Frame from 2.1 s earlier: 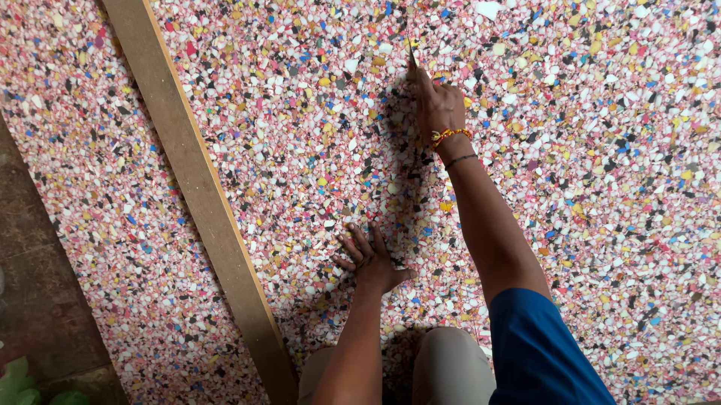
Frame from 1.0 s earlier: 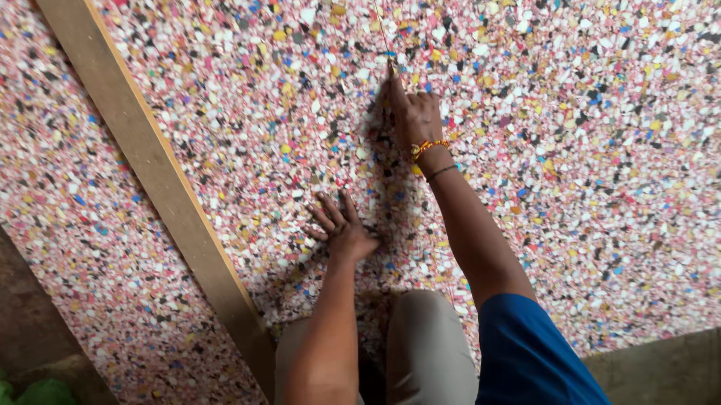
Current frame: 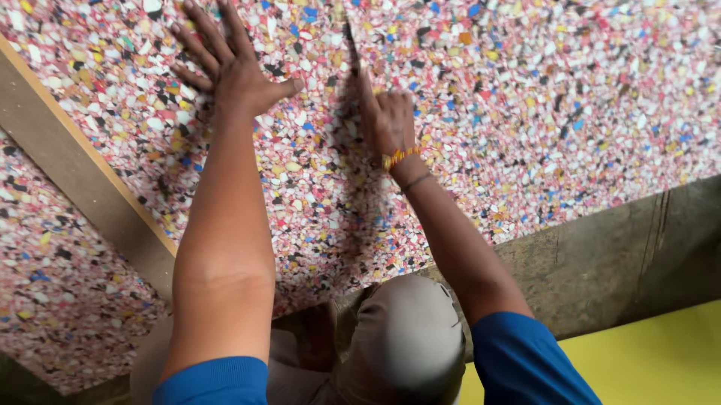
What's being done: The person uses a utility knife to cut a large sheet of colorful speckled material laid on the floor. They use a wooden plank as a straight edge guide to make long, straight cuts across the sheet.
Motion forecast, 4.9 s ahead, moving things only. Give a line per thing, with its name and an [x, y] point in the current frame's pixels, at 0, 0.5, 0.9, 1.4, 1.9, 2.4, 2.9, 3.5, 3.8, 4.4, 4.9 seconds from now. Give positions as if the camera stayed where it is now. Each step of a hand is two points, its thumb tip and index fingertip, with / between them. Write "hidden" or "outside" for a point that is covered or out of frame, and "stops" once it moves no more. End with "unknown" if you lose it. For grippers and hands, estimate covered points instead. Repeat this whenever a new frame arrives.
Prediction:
long steel knife blade with yellow taped handle: [354, 54] [357, 69] [382, 152] [410, 256] [423, 277] [421, 286] [423, 278] [421, 271] hidden hidden hidden
left hand: [298, 92]/[221, 12] [397, 259]/[372, 215] [398, 270]/[373, 216] [393, 251]/[370, 212] [401, 254]/[370, 214] [397, 256]/[369, 217] [398, 250]/[368, 210] [398, 256]/[366, 213] [399, 255]/[370, 213] [401, 255]/[371, 214] [392, 237]/[367, 199]
right hand: [369, 101]/[365, 66] [366, 124]/[371, 89] [391, 189]/[393, 164] [418, 278]/[419, 260] [419, 286]/[422, 285] [415, 285]/[417, 286] [414, 276]/[416, 275] [416, 288]/[418, 284] [424, 305]/[425, 300] [435, 348]/[437, 340] [444, 367]/[446, 358]

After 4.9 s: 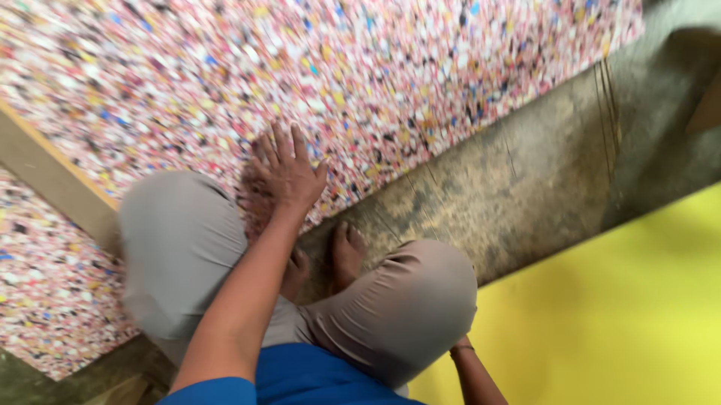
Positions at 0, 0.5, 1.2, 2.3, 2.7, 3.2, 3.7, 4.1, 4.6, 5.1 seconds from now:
long steel knife blade with yellow taped handle: hidden [362, 9] outside outside outside outside outside outside outside outside
left hand: [325, 157]/[289, 120] [247, 76]/[153, 21] [254, 72]/[166, 37] [258, 76]/[179, 51] [260, 81]/[182, 50] unknown
right hand: [420, 294]/[421, 285] [364, 108]/[366, 104] outside outside outside outside outside outside outside outside

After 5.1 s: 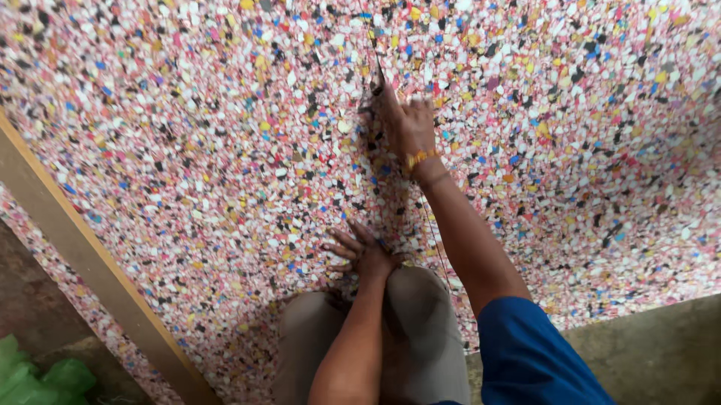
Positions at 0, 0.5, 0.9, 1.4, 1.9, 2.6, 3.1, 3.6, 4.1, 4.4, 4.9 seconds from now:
long steel knife blade with yellow taped handle: [380, 72] [399, 135] [406, 160] [436, 246] [463, 326] hidden hidden hidden [584, 361] [581, 362] [593, 358]
left hand: [409, 260]/[349, 227] [407, 258]/[349, 226] [400, 259]/[348, 224] [406, 258]/[347, 222] [382, 247]/[347, 221] [438, 305]/[402, 272] [440, 308]/[402, 275] [440, 309]/[403, 276] [438, 306]/[402, 276] [467, 358]/[450, 314] [440, 352]/[449, 321]
right hand: [388, 118]/[388, 89] [411, 173]/[408, 147] [418, 187]/[415, 164] [440, 264]/[441, 248] [469, 350]/[469, 335] [485, 386]/[492, 375] outside/[510, 404] outside [551, 384]/[541, 378] [544, 389]/[545, 388] [576, 317]/[579, 309]

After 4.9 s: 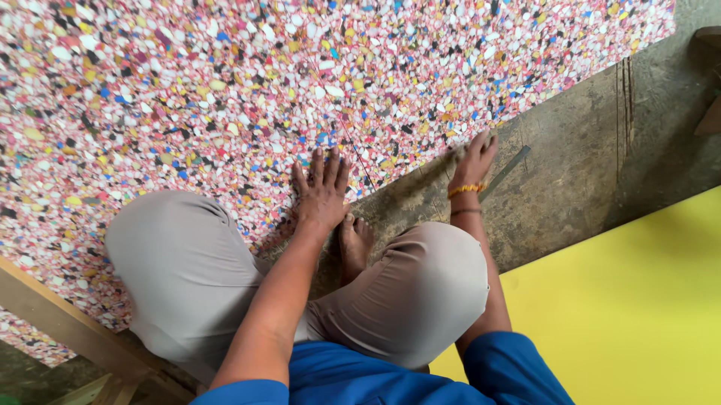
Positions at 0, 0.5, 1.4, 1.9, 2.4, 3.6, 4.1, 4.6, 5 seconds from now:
long steel knife blade with yellow taped handle: [506, 171] [506, 171] [506, 171] [506, 171] [506, 171] [506, 171] [496, 177] [520, 172] outside
large colorful speckled foam sheet: [293, 113] [233, 10] outside outside outside hidden hidden hidden hidden
left hand: [343, 198]/[346, 157] [350, 225]/[345, 158] [331, 203]/[348, 153] [332, 205]/[346, 157] [350, 214]/[344, 163] [332, 204]/[330, 146] [379, 199]/[372, 160] [364, 188]/[371, 150] [337, 137]/[335, 114]
right hand: [482, 134]/[488, 133] [475, 101]/[484, 123] [471, 96]/[488, 125] [477, 98]/[463, 123] [481, 104]/[474, 109] [451, 205]/[469, 212] [440, 196]/[450, 201] [464, 197]/[467, 204] [485, 138]/[495, 113]

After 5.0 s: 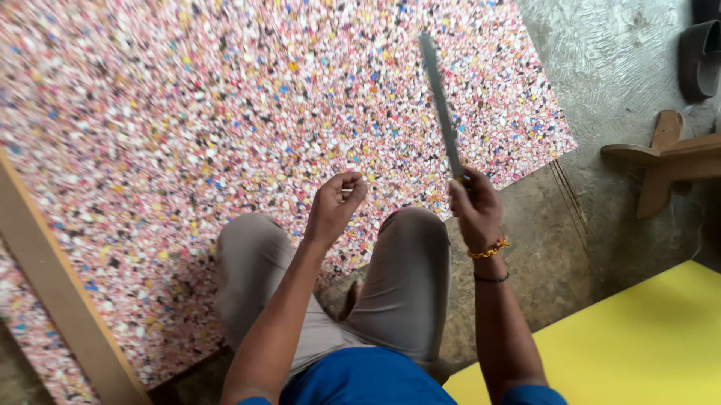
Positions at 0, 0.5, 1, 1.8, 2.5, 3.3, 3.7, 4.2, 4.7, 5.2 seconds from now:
long steel knife blade with yellow taped handle: [442, 110] [283, 199] [263, 251] [248, 282] [249, 290] [256, 296] [257, 292] [249, 308] stops
left hand: [365, 191]/[363, 182] [329, 223]/[331, 230] [219, 206]/[229, 209] [207, 236]/[190, 181] [203, 242]/[190, 204] [209, 247]/[192, 215] [201, 250]/[189, 208] [189, 260]/[179, 216] [195, 266]/[195, 238] [204, 263]/[198, 233]
right hand: [453, 189]/[457, 176] [344, 260]/[346, 234] [338, 285]/[339, 260] [341, 298]/[337, 290] [337, 302]/[338, 299] [344, 303]/[340, 301] [343, 306]/[342, 302] [338, 312]/[345, 294] [349, 313]/[338, 297] [346, 308]/[328, 293]

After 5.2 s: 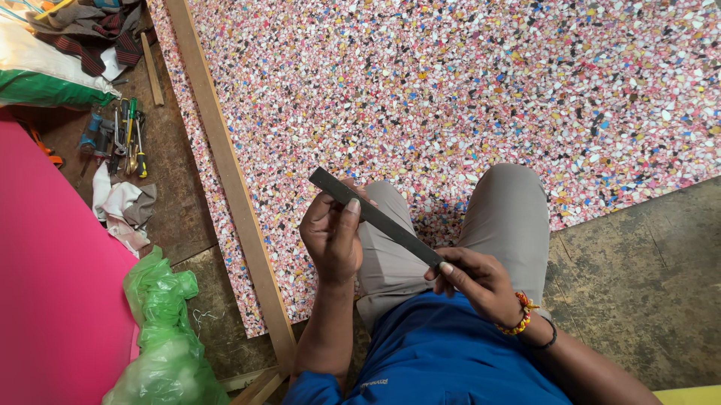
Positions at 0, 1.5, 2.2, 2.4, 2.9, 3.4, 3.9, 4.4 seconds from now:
long steel knife blade with yellow taped handle: [380, 222] [381, 217] [380, 216] [380, 212] [376, 206] [401, 219] [407, 220] [412, 218]
left hand: [351, 205]/[350, 185] [379, 220]/[378, 210] [380, 219]/[376, 208] [381, 218]/[376, 207] [382, 216]/[379, 207] [368, 198]/[369, 193] [371, 197]/[372, 188] [377, 196]/[379, 190]
right hand: [448, 266]/[433, 253] [397, 218]/[393, 216] [395, 215]/[392, 215] [396, 213]/[394, 216] [392, 209]/[395, 214] [437, 191]/[432, 179] [598, 197]/[585, 192] [611, 274]/[621, 286]

